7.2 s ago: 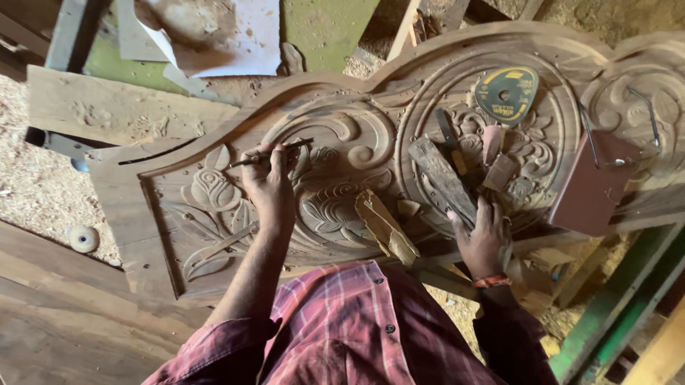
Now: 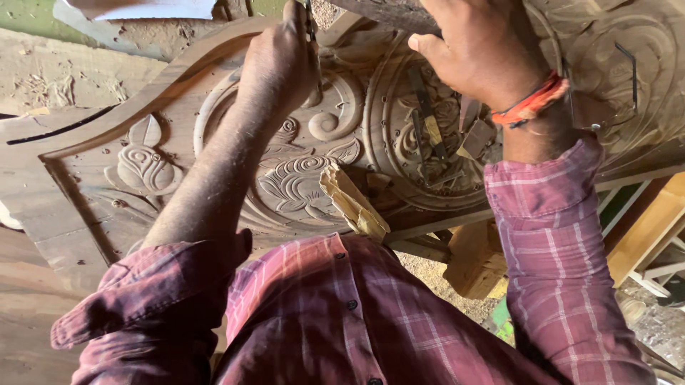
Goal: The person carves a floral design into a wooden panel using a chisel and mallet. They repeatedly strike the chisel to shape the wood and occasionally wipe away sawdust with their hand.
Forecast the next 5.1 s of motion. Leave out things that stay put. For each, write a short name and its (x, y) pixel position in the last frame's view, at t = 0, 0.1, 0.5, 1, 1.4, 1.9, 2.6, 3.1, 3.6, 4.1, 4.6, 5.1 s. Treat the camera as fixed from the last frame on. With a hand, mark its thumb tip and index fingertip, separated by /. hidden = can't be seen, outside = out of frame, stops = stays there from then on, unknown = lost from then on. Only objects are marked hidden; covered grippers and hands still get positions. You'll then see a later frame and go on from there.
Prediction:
dark wooden mallet stick: (396, 13) (396, 13) (395, 17) (393, 21) (392, 25) (443, 30) (446, 41) (409, 56) (439, 68) (398, 52) (407, 65) (429, 69)
slim metal carving chisel: (310, 27) (310, 27) (308, 28) (312, 23) (317, 23) (324, 26) (336, 26) (347, 36) (348, 39) (352, 58) (339, 76) (339, 72)
left hand: (303, 39)/(291, 3) (300, 39)/(291, 6) (311, 54)/(289, 7) (311, 60)/(296, 5) (300, 57)/(298, 9) (313, 68)/(311, 16) (328, 80)/(324, 24) (319, 62)/(333, 27) (324, 60)/(334, 46) (360, 32)/(359, 26) (362, 40)/(361, 51) (363, 43)/(361, 55)

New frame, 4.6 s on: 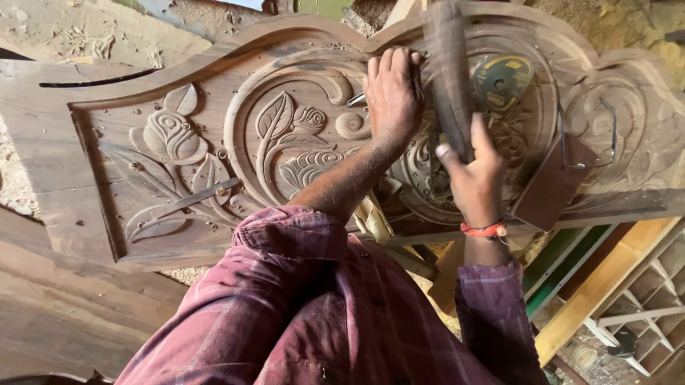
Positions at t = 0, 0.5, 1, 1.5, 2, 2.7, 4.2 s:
dark wooden mallet stick: (453, 86) (472, 94) (461, 104) (478, 111) (470, 123) (446, 137) (452, 155)
slim metal carving chisel: (385, 83) (387, 80) (391, 86) (394, 89) (395, 91) (394, 98) (394, 102)
left hand: (416, 56)/(409, 66) (417, 58)/(410, 69) (419, 64)/(412, 77) (424, 69)/(415, 77) (430, 76)/(420, 81) (432, 85)/(421, 86) (433, 99)/(421, 102)
right hand: (449, 146)/(474, 112) (446, 147)/(473, 114) (442, 155)/(479, 127) (444, 163)/(474, 133) (439, 168)/(461, 145) (432, 181)/(466, 160) (408, 192)/(451, 178)

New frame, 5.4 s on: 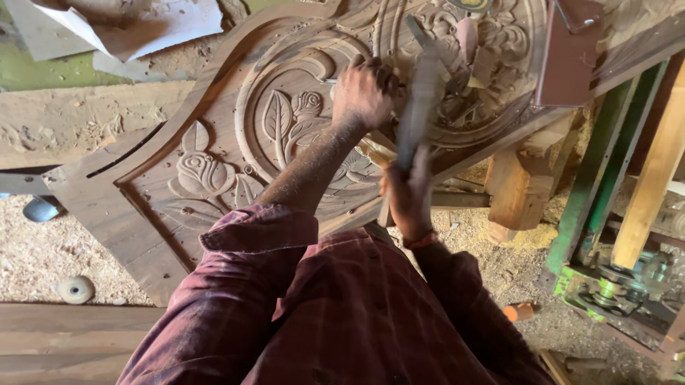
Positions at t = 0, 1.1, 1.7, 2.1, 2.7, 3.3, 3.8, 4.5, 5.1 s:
dark wooden mallet stick: (415, 123) (424, 128) (423, 137) (408, 134) (467, 140) (505, 108) (526, 97) (525, 103) (485, 123)
slim metal carving chisel: (364, 86) (361, 93) (360, 98) (362, 96) (156, 100) (200, 176) (297, 159) (308, 119) (368, 77)
left hand: (386, 82)/(375, 81) (387, 97)/(382, 94) (387, 102)/(377, 108) (389, 106)/(387, 115) (121, 81)/(163, 87) (207, 174)/(233, 171) (303, 165)/(311, 159) (308, 113)/(297, 101) (385, 72)/(385, 54)
right hand: (394, 161)/(425, 130) (386, 162)/(435, 136) (381, 171)/(427, 145) (382, 180)/(433, 158) (437, 181)/(482, 145) (481, 148)/(523, 112) (503, 133)/(532, 101) (499, 142)/(530, 106) (464, 170)/(496, 128)

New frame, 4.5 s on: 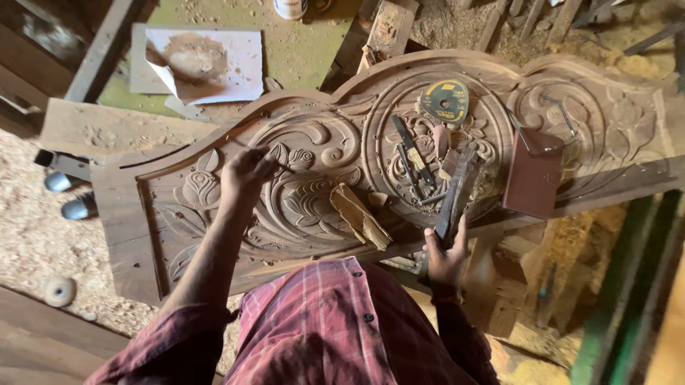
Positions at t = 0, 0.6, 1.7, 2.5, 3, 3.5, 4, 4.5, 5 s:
dark wooden mallet stick: (454, 203) (410, 206) (414, 200) (377, 192) (394, 202) (388, 193) (390, 246) (371, 230) (359, 230)
slim metal carving chisel: (270, 161) (320, 143) (330, 162) (331, 165) (332, 170) (332, 171) (330, 175) (327, 177) (320, 180)
left hand: (268, 155)/(268, 148) (330, 142)/(335, 132) (355, 170)/(354, 166) (355, 170)/(357, 173) (353, 186)/(355, 188) (347, 189)/(339, 193) (342, 195)/(342, 194) (331, 209)/(344, 196) (321, 212)/(330, 205)
right hand: (427, 229)/(461, 208) (385, 240)/(419, 213) (381, 235)/(417, 211) (342, 225)/(379, 205) (339, 224)/(379, 214) (340, 227)/(382, 216) (405, 213)/(412, 210) (388, 198)/(392, 194) (383, 207)/(387, 207)

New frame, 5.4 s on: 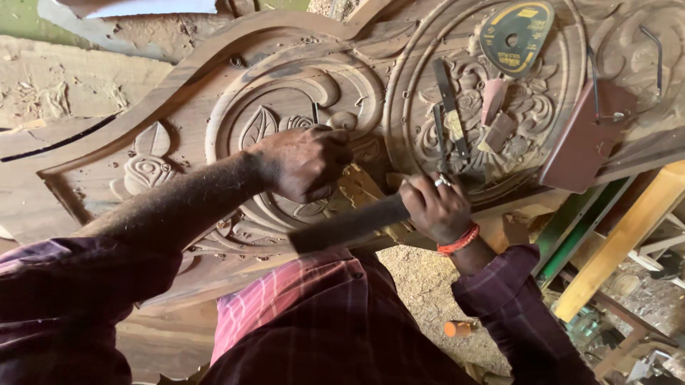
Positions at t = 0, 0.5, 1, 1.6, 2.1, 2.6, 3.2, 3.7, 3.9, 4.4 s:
dark wooden mallet stick: (369, 217) (409, 219) (511, 174) (526, 125) (446, 90) (373, 58) (434, 71) (558, 127) (559, 134) (568, 119)
slim metal carving chisel: (317, 139) (296, 167) (187, 170) (293, 89) (294, 70) (341, 67) (358, 65) (264, 199) (238, 219) (235, 210)
left hand: (320, 183)/(315, 177) (302, 208)/(288, 205) (189, 173)/(194, 159) (319, 91)/(306, 83) (326, 82)/(312, 76) (344, 78)/(329, 73) (355, 83)/(352, 66) (266, 207)/(262, 201) (245, 224)/(245, 222) (229, 230)/(224, 229)
right hand: (404, 186)/(409, 184) (427, 199)/(442, 201) (464, 201)/(475, 199) (518, 215)/(548, 139) unknown

